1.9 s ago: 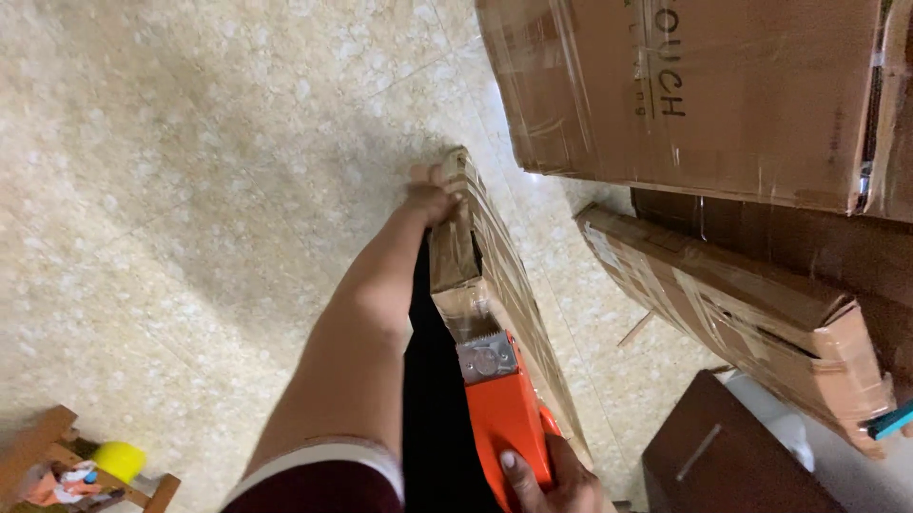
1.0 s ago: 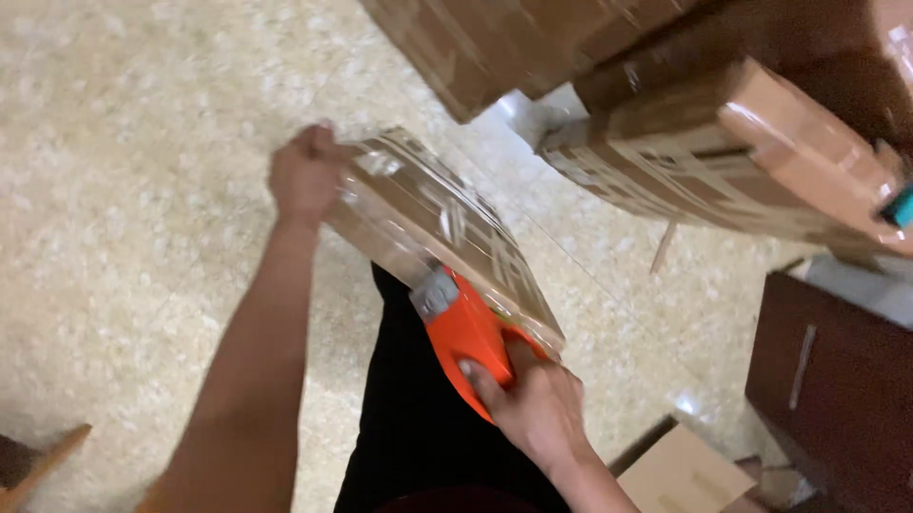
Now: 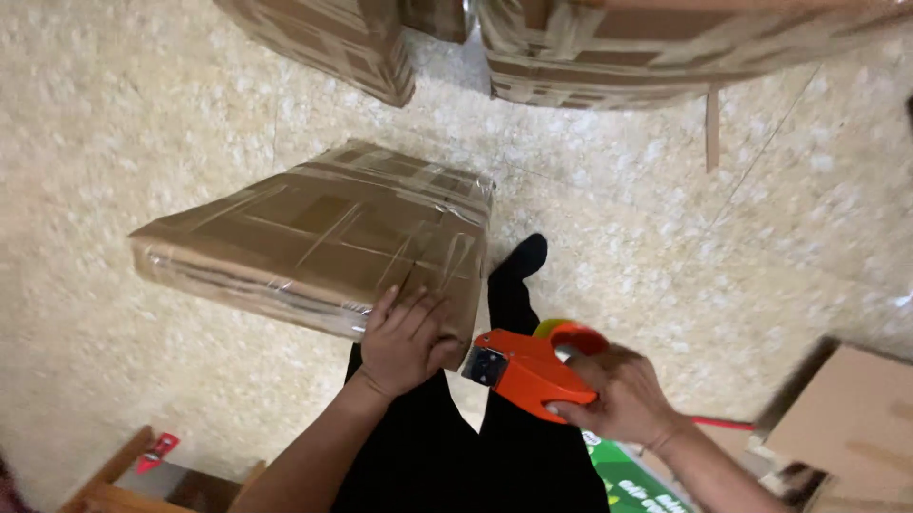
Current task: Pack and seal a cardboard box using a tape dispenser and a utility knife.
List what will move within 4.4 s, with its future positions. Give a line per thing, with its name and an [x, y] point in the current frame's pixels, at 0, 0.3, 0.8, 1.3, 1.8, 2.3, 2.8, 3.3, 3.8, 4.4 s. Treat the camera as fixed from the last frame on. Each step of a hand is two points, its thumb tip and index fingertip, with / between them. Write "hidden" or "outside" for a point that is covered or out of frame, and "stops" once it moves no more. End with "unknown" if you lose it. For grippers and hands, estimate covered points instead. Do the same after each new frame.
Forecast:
flat taped cardboard box: [342, 242] [378, 231] [390, 230] [372, 249] [355, 258] [356, 265] [356, 269] [332, 288] [332, 288] [392, 204]
orange tape dispenser with tape roll: [531, 370] [539, 320] [541, 261] [527, 264] [518, 280] [566, 296] [540, 379] [460, 459] [412, 448] [384, 385]
left hand: [457, 337]/[447, 299] [455, 332]/[449, 298] [438, 348]/[434, 314] [411, 385]/[411, 371] [469, 328]/[477, 305] [489, 251]/[489, 231] [380, 386]/[378, 364] [386, 444]/[404, 437] [375, 371]/[376, 369] [433, 281]/[445, 278]
right hand: [553, 401]/[561, 355] [564, 348]/[567, 314] [553, 280]/[554, 252] [538, 284]/[535, 263] [521, 296]/[533, 280] [566, 297]/[583, 307] [567, 393]/[569, 372] [492, 489]/[491, 445] [398, 479]/[419, 406] [371, 410]/[383, 348]

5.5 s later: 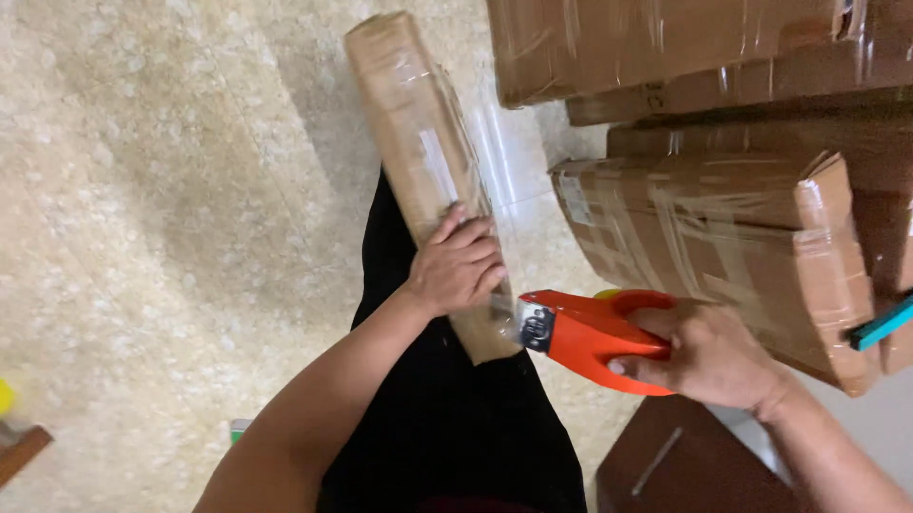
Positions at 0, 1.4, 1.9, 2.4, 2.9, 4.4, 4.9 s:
flat taped cardboard box: [431, 185] [440, 140] [442, 160] [449, 165] [430, 159] [398, 166] [449, 141]
orange tape dispenser with tape roll: [592, 339] [510, 233] [526, 238] [558, 226] [537, 299] [476, 215] [471, 206]
left hand: [502, 273]/[493, 264] [442, 313]/[447, 282] [459, 271]/[461, 244] [460, 273]/[464, 243] [500, 217]/[489, 225] [302, 145]/[293, 154] unknown
right hand: [624, 364]/[623, 304] [521, 243]/[521, 231] [504, 227]/[511, 232] [518, 219]/[523, 221] [552, 309]/[549, 311] [500, 202]/[486, 221] [495, 192]/[479, 210]

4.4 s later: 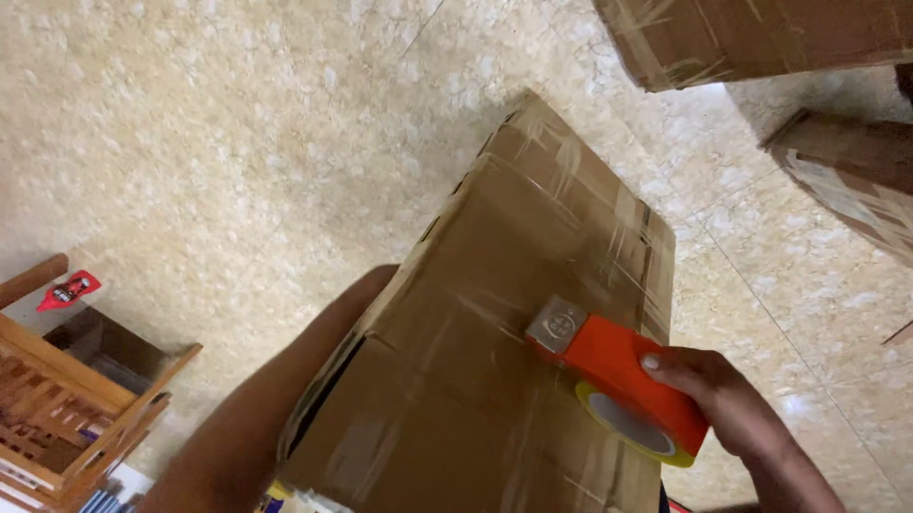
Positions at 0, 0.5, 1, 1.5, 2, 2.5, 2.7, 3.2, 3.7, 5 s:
flat taped cardboard box: [492, 328] [503, 347] [522, 383] [581, 453] [581, 453] [434, 319] [415, 315] [314, 304] [201, 329] [207, 290]
orange tape dispenser with tape roll: [621, 378] [608, 370] [647, 388] [730, 504] [726, 497] [636, 475] [508, 415] [446, 189] [442, 321] [431, 332]
right hand: [654, 362]/[641, 368] [641, 351]/[624, 358] [673, 365]/[653, 381] [758, 486]/[728, 486] [767, 483]/[730, 478] [704, 494]/[649, 459] [547, 405]/[524, 386] [499, 57]/[497, 143] [480, 303]/[461, 284] [430, 310]/[436, 326]

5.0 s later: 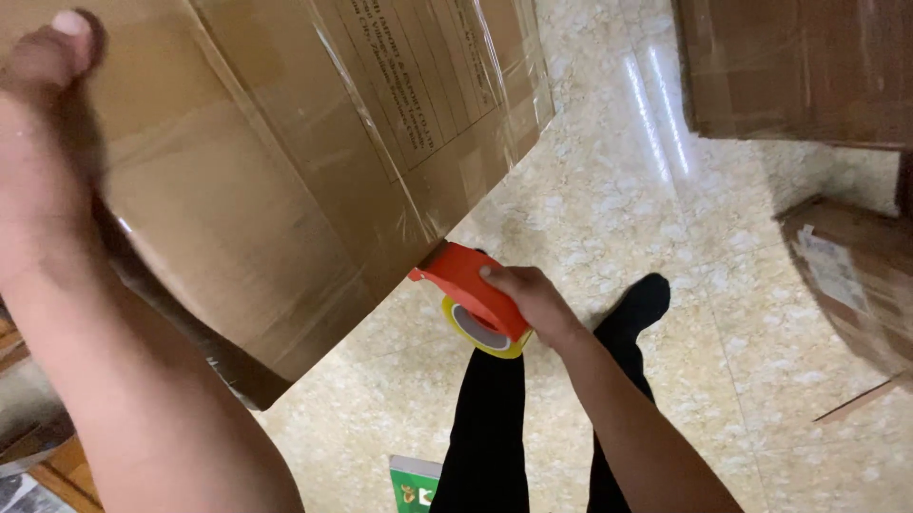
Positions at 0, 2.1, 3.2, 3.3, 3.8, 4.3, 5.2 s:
flat taped cardboard box: [300, 157] outside [418, 10] [421, 20] [530, 326] [480, 393] [420, 400]
orange tape dispenser with tape roll: [475, 295] [442, 255] [388, 290] [431, 294] [744, 414] outside hidden
left hand: [62, 29]/[94, 37] outside outside outside [434, 485]/[302, 494] outside outside
right hand: [485, 270]/[478, 291] [455, 221]/[438, 241] [396, 264]/[408, 294] [439, 274]/[447, 306] [800, 456]/[793, 433] outside unknown

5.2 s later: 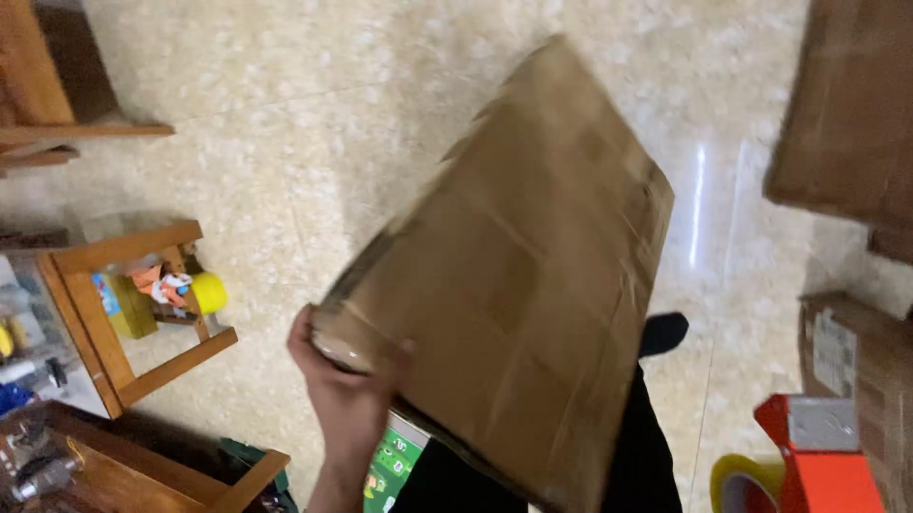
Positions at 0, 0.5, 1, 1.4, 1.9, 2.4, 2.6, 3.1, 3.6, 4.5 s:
flat taped cardboard box: [514, 285] [605, 283] [745, 302] [763, 254] [759, 348] [759, 348] [759, 348] [730, 355] outside outside
orange tape dispenser with tape roll: hidden hidden hidden outside outside outside outside outside outside [787, 438]
left hand: [406, 348]/[317, 311] [514, 476]/[471, 445] outside/[640, 452] outside/[656, 391] [846, 507]/outside [639, 323]/[625, 341] [569, 291]/[565, 305] [583, 356]/[579, 354] [650, 456]/[562, 328] [686, 356]/[713, 313]

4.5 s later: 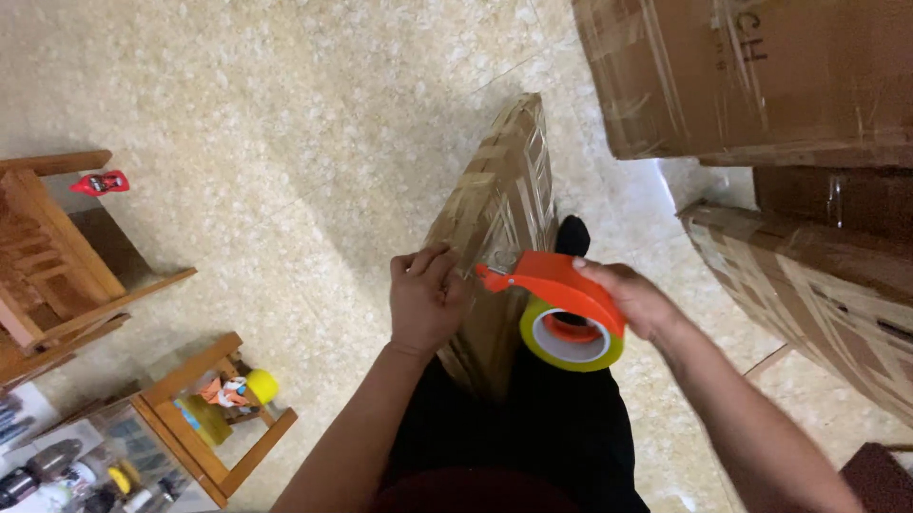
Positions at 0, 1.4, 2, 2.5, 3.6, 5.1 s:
flat taped cardboard box: [492, 235] [367, 240] [413, 244] [473, 273] [250, 76] [263, 34]
orange tape dispenser with tape roll: [559, 299] [508, 346] [534, 405] [547, 406] [382, 236] [361, 250]
left hand: [453, 277]/[455, 256] [296, 177]/[270, 175] [289, 166]/[252, 168] [454, 365]/[497, 336] outside/[144, 26] outside
right hand: [581, 266]/[565, 286] [522, 310]/[512, 321] [554, 381]/[538, 385] [576, 384]/[551, 383] [405, 215]/[397, 229] [358, 231]/[380, 261]

